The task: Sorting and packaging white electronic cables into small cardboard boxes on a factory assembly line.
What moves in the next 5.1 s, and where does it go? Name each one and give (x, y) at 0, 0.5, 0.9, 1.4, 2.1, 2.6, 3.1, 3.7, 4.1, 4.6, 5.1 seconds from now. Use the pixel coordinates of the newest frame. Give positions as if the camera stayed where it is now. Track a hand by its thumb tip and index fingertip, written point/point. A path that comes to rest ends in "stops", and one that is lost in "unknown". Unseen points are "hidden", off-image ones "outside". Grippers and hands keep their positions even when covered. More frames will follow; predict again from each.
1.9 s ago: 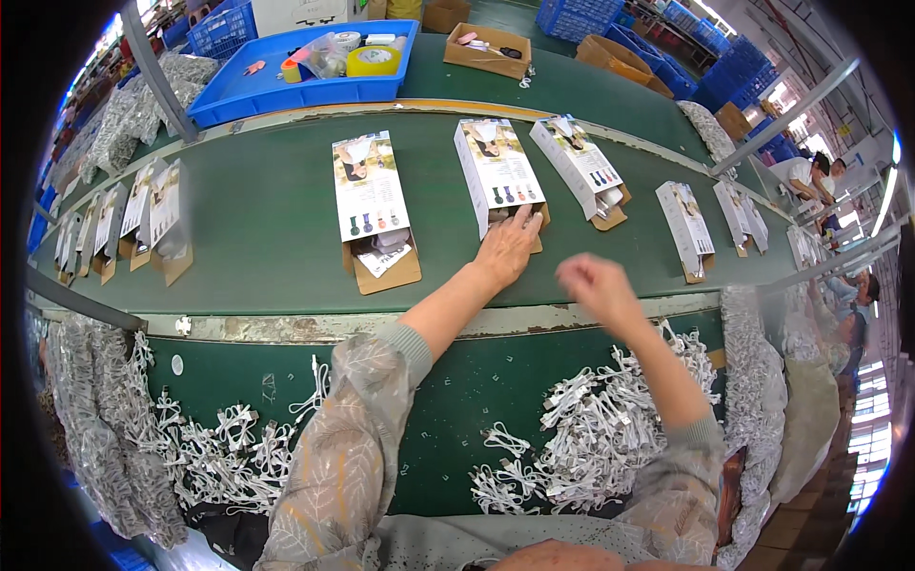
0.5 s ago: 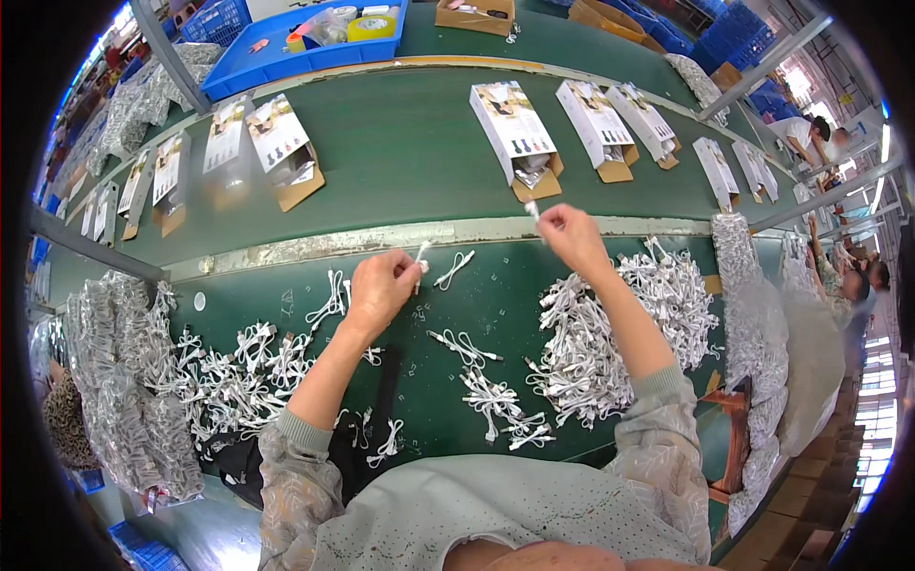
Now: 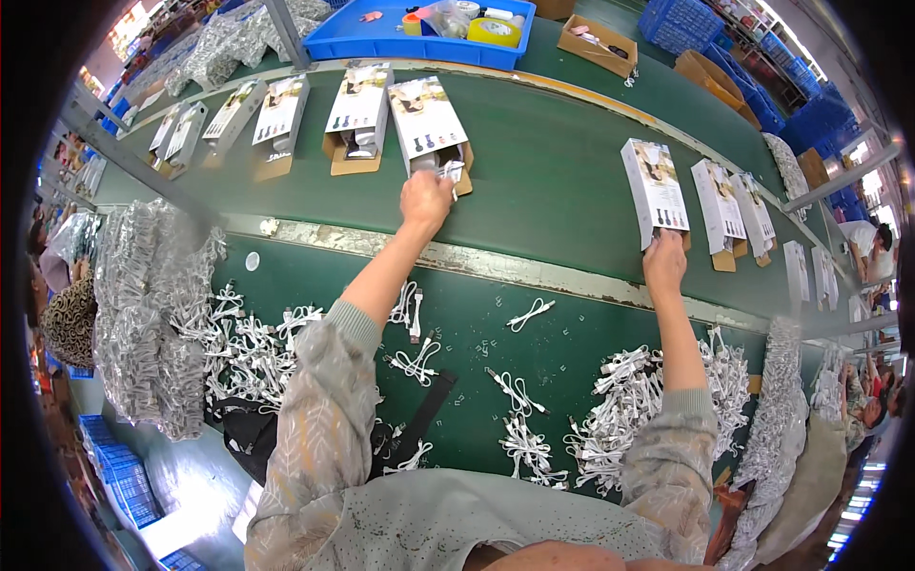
coiled white cable: (452, 174) (512, 179) hidden hidden hidden hidden hidden hidden hidden hidden hidden
coiled white cable: (530, 314) (529, 308) (502, 264) (488, 166) hidden hidden hidden hidden hidden hidden hidden
coiled white cable: hidden hidden (419, 308) (407, 298) (437, 234) hidden hidden hidden hidden hidden hidden
coiled white cable: hidden hidden hidden hidden hidden hidden (446, 310) (495, 163) (541, 162) hidden hidden
coiled white cable: hidden hidden hidden hidden hidden hidden (419, 294) (419, 294) (419, 294) (473, 219) (523, 183)
left hand: (448, 180)/(443, 194) (420, 252)/(419, 235) (406, 323)/(401, 318) (398, 315)/(396, 321) (360, 269)/(354, 253) (306, 244)/(298, 232) (376, 290)/(359, 264) (301, 259)/(285, 244) stops
right hand: (654, 239)/(657, 234) (557, 305)/(550, 291) (518, 285)/(517, 286) (490, 179)/(490, 190) (463, 235)/(464, 234) (482, 193)/(483, 180) (465, 317)/(468, 310) (490, 183)/(488, 189) (539, 163)/(530, 181) (492, 235)/(501, 241) (486, 225)/(480, 211)

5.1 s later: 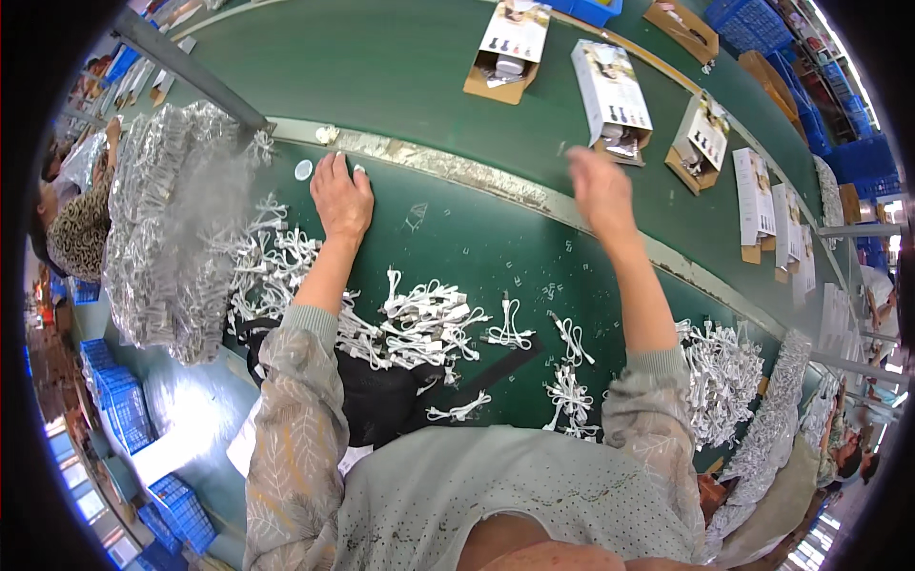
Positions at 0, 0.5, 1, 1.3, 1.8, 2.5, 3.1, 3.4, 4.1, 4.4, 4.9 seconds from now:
clear plastic bag of cables: hidden hidden hidden (160, 270) (156, 266) (262, 346) (494, 421) (499, 445) (466, 387) (458, 366) (460, 376)
coiled white cable: (510, 318) (556, 233) hidden hidden hidden hidden hidden hidden hidden hidden hidden
left hand: (359, 172)/(343, 155) (360, 175)/(344, 158) (359, 179)/(344, 163) (378, 172)/(356, 155) (161, 235)/(139, 246) (193, 354)/(201, 342) (458, 375)/(463, 371) (465, 478)/(459, 444) (393, 350)/(357, 357) (398, 291)/(377, 301) (395, 320)/(384, 299)
right hand: (576, 177)/(574, 162) (570, 243)/(575, 245) (586, 111)/(590, 126) (622, 121)/(621, 130) (599, 233)/(595, 233) (530, 262)/(515, 244) (547, 390)/(546, 385) (514, 407)/(525, 409) (580, 332)/(575, 373) (524, 355)/(541, 337) (558, 348)/(555, 336)

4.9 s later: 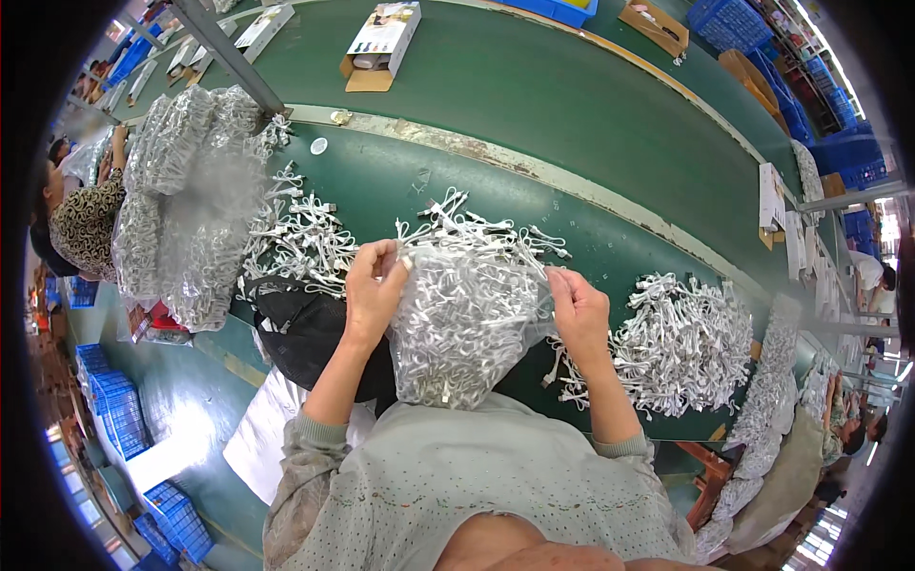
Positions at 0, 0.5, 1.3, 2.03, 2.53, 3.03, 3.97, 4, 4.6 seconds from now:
clear plastic bag of cables: (460, 325) (470, 306) (456, 208) (453, 217) (460, 203) (498, 161) (592, 222) (577, 220) hidden
black fabric bag: (315, 335) (315, 335) (315, 335) (357, 317) (367, 309) stops
coiled white cable: hidden hidden hidden hidden hidden (553, 289) (600, 274) (597, 275) (724, 221)
left hand: (401, 268)/(391, 250) (425, 381)/(419, 363) (257, 285)/(210, 271) (310, 320)/(294, 331) (405, 249)/(378, 217) (425, 204)/(425, 211) (520, 182)/(528, 171) (510, 179)/(517, 168) unknown
right hand: (550, 285)/(547, 276) (532, 309)/(548, 311) (541, 231)/(542, 233) (533, 232)/(530, 232) (558, 217)/(542, 210) (556, 284)/(557, 279) (617, 283)/(614, 276) (628, 280)/(623, 276) (721, 226)/(725, 225)

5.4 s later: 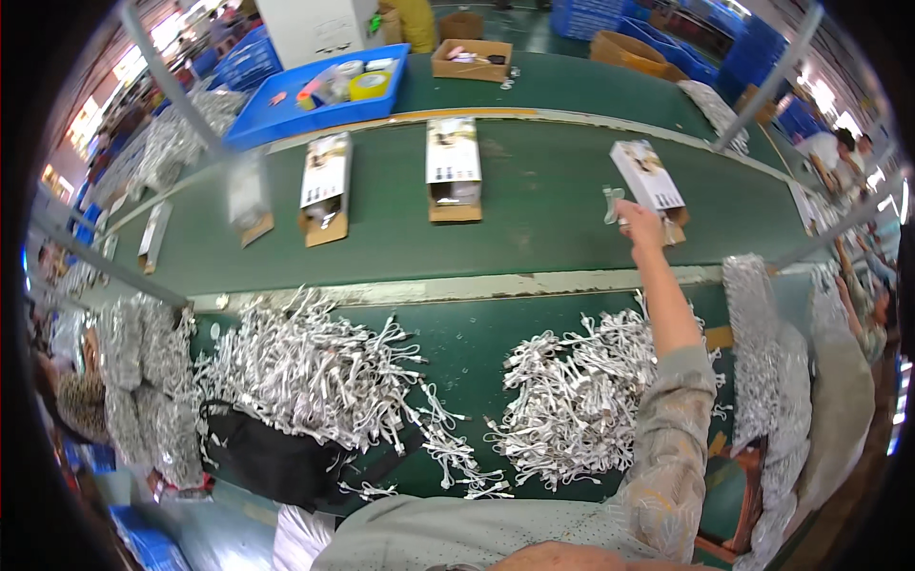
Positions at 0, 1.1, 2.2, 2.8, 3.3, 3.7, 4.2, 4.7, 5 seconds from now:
coiled white cable: hidden (387, 334) (507, 205) hidden hidden hidden hidden hidden hidden
coiled white cable: hidden hidden (409, 334) (482, 190) (517, 182) hidden hidden hidden hidden
coiled white cable: hidden hidden hidden hidden hidden (349, 335) (362, 264) (357, 218) hidden
right hand: (612, 202)/(610, 205) (422, 336)/(426, 328) (420, 340)/(426, 335) (483, 194)/(490, 193) (518, 190)/(524, 183) (357, 343)/(357, 336) (365, 277)/(371, 290) (348, 231)/(363, 236) (311, 337)/(306, 321)

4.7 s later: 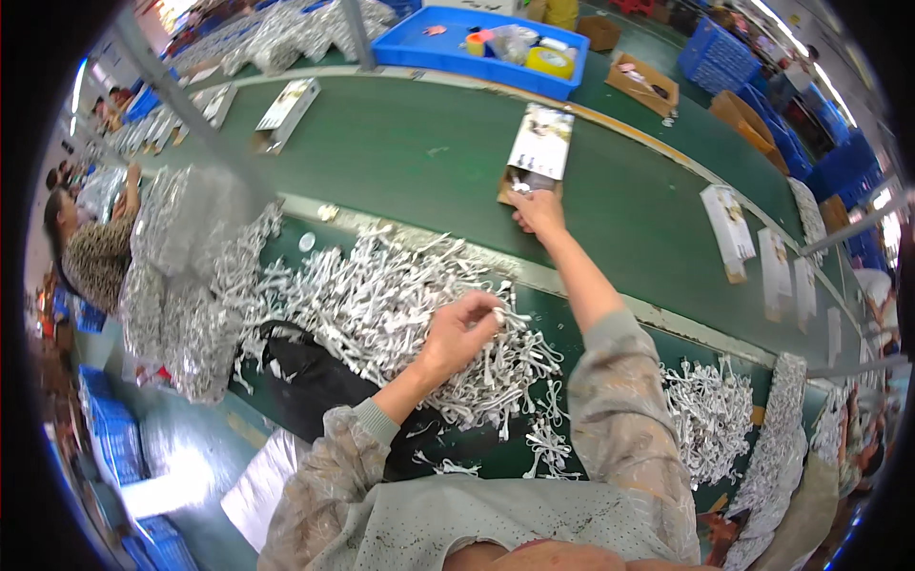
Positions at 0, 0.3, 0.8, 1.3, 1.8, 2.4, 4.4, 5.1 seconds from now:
coiled white cable: (448, 465) (448, 465) (448, 465) (448, 465) (467, 472) (473, 447) hidden hidden
heap of white cables: (407, 314) (407, 315) (433, 338) stops
coiled white cable: hidden hidden hidden hidden hidden hidden (591, 215) (661, 259)
coiled white cable: hidden hidden hidden hidden hidden hidden (468, 359) (566, 296)
left hand: (496, 319)/(498, 310) (473, 357)/(480, 339) (379, 327)/(387, 298) (448, 387)/(458, 354) (444, 474)/(452, 461) (454, 453)/(461, 434) (462, 375)/(468, 366) (431, 333)/(435, 320)
right hand: (505, 194)/(513, 205) (456, 293)/(448, 272) (553, 352)/(559, 349) (577, 395)/(584, 382) (537, 480)/(535, 462) (591, 385)/(592, 379) (585, 235)/(590, 220) (573, 291)/(567, 286)

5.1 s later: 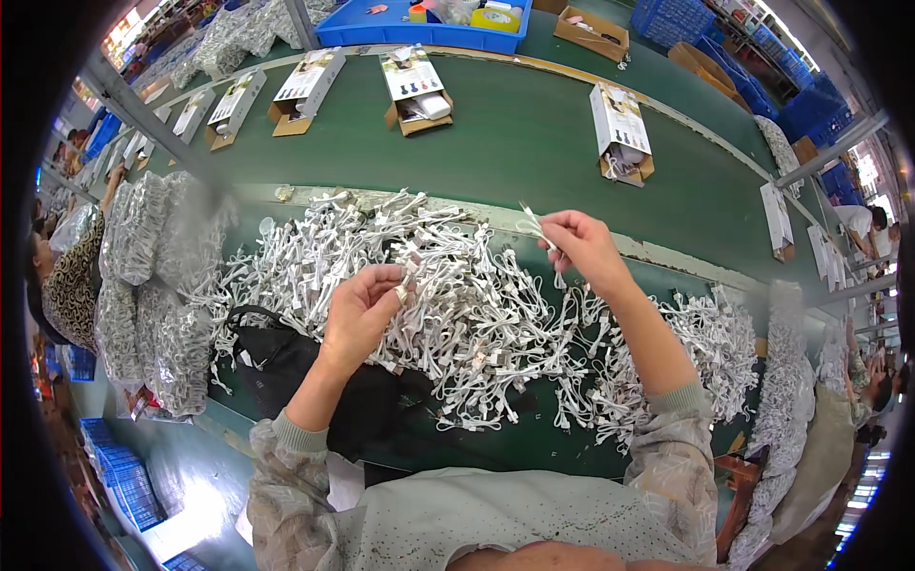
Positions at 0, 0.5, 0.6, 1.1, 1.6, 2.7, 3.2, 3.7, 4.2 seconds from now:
coiled white cable: (538, 228) (467, 132) (479, 121) (516, 123) (516, 123) hidden hidden hidden hidden
coiled white cable: hidden hidden hidden (368, 130) (415, 110) (511, 120) hidden hidden hidden
coiled white cable: hidden hidden hidden hidden hidden (388, 152) (430, 127) (478, 132) hidden
coiled white cable: hidden hidden hidden hidden hidden (471, 252) (485, 267) stops
coiled white cable: hidden hidden hidden hidden hidden hidden hidden (366, 130) (407, 124)
left hand: (400, 289)/(404, 277) (382, 284)/(386, 274) (384, 270)/(386, 260) (364, 140)/(362, 138) (421, 139)/(417, 123) (386, 158)/(382, 151) (424, 130)/(420, 123) (369, 139)/(369, 135) (400, 141)/(401, 130)
right hand: (546, 228)/(539, 226) (473, 140)/(475, 137) (482, 127)/(485, 128) (508, 186)/(513, 185) (476, 269)/(468, 255) (487, 260)/(486, 255) (480, 277)/(485, 262) stops

